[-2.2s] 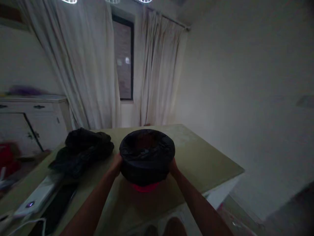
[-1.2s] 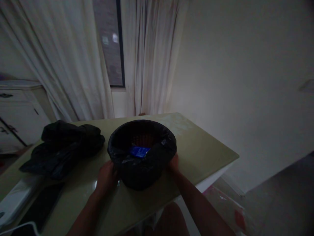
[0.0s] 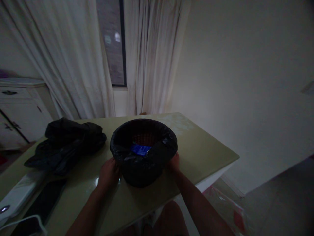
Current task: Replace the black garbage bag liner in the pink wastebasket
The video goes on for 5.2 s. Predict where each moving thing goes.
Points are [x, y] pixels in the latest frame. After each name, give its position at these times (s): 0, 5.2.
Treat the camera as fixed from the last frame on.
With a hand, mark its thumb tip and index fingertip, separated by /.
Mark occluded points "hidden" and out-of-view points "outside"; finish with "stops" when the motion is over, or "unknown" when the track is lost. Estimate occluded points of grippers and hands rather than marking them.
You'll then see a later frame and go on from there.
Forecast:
left hand: [118, 166]/[122, 164] [125, 161]/[128, 157]

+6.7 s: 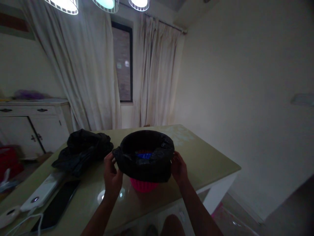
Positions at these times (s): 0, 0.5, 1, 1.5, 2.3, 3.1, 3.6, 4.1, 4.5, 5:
black garbage bag with trash: [146, 158] [149, 157] [150, 157] [153, 156] [152, 160] [151, 157] [148, 156] [153, 142] [149, 147] [145, 150]
left hand: [123, 160]/[119, 154] [136, 159]/[141, 156] [141, 158]/[140, 165] [143, 163]/[141, 170] [143, 164]/[142, 170] [142, 169]/[140, 176] [144, 170]/[143, 176] [138, 157]/[138, 162] [116, 144]/[110, 141] [109, 144]/[96, 118]
right hand: [176, 153]/[171, 152] [172, 156]/[170, 154] [170, 158]/[168, 156] [180, 142]/[180, 138] [172, 164]/[169, 163] [160, 137]/[160, 135] [142, 140]/[142, 138] [178, 102]/[179, 101] [190, 124]/[190, 121] [136, 148]/[135, 147]

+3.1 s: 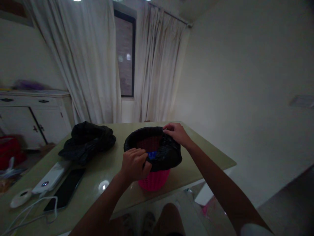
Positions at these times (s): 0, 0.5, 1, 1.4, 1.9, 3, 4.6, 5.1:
black garbage bag with trash: [154, 149] [152, 149] [157, 135] [153, 140] [149, 142] [153, 140] [147, 143] [145, 143]
left hand: [146, 159]/[145, 165] [148, 161]/[147, 166] [142, 149]/[142, 153] [125, 134]/[120, 131] [120, 133]/[109, 109] [140, 119]/[143, 126] [143, 124]/[143, 127] unknown
right hand: [163, 132]/[162, 130] [146, 133]/[146, 131] [184, 97]/[185, 97] [192, 120]/[192, 118] [140, 140]/[140, 140] [158, 121]/[155, 121] [148, 136]/[146, 126] [147, 136]/[148, 127]

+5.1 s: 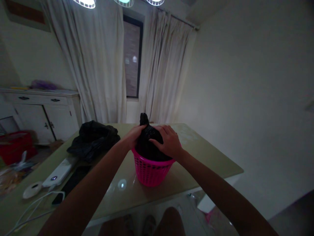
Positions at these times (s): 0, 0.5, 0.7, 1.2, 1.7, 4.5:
black garbage bag with trash: [149, 144] [151, 145] [150, 144] [150, 146] [181, 113] [185, 141]
empty black garbage bag: [92, 140] [92, 140] [92, 140] [92, 140] [92, 140] [108, 120]
right hand: [151, 137]/[153, 128] [157, 138]/[155, 137] [163, 147]/[163, 147] [151, 154]/[147, 139] [204, 99]/[204, 95] unknown

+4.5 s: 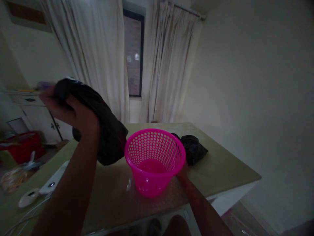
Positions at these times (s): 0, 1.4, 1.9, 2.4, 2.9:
empty black garbage bag: [101, 123] [173, 150] [161, 150] [159, 152] [156, 156]
left hand: [62, 99]/[60, 93] [215, 198]/[215, 199] [155, 182]/[162, 169] [136, 186]/[149, 179] [136, 189]/[143, 191]

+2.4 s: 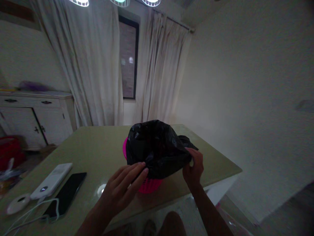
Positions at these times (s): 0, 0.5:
empty black garbage bag: [156, 149] [152, 154]
left hand: [137, 178]/[148, 171] [134, 184]/[141, 185]
right hand: [187, 157]/[186, 149] [176, 159]/[173, 155]

